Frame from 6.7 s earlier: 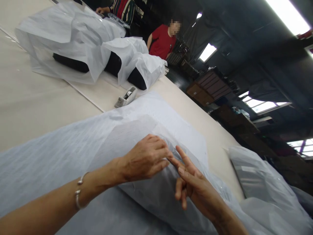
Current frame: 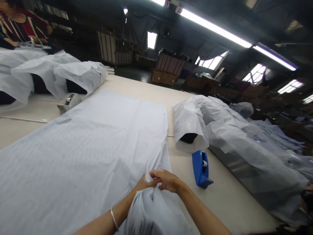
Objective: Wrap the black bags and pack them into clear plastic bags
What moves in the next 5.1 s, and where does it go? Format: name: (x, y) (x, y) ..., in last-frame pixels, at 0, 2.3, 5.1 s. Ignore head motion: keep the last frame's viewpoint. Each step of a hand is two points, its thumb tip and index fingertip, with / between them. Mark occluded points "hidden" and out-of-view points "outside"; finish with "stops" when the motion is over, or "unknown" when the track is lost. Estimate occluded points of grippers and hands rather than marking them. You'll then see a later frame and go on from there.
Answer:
stack of white wrapping sheets: (103, 160) (112, 154) (83, 143)
left hand: (159, 183)/(156, 174) (147, 179)/(145, 179) unknown

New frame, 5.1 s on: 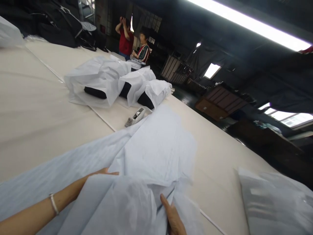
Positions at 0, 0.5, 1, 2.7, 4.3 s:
stack of white wrapping sheets: (132, 176) (86, 208) (95, 233) (132, 204) (156, 167)
right hand: (164, 195)/(161, 192) (155, 205)/(146, 198) outside outside unknown

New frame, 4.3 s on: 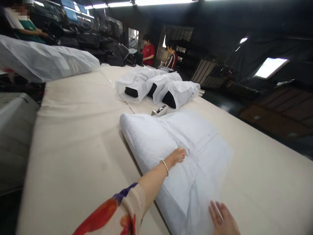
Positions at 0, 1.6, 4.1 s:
stack of white wrapping sheets: (174, 157) (161, 231) (131, 198)
left hand: (187, 149)/(186, 150) (133, 225)/(142, 195) (127, 189)/(129, 172)

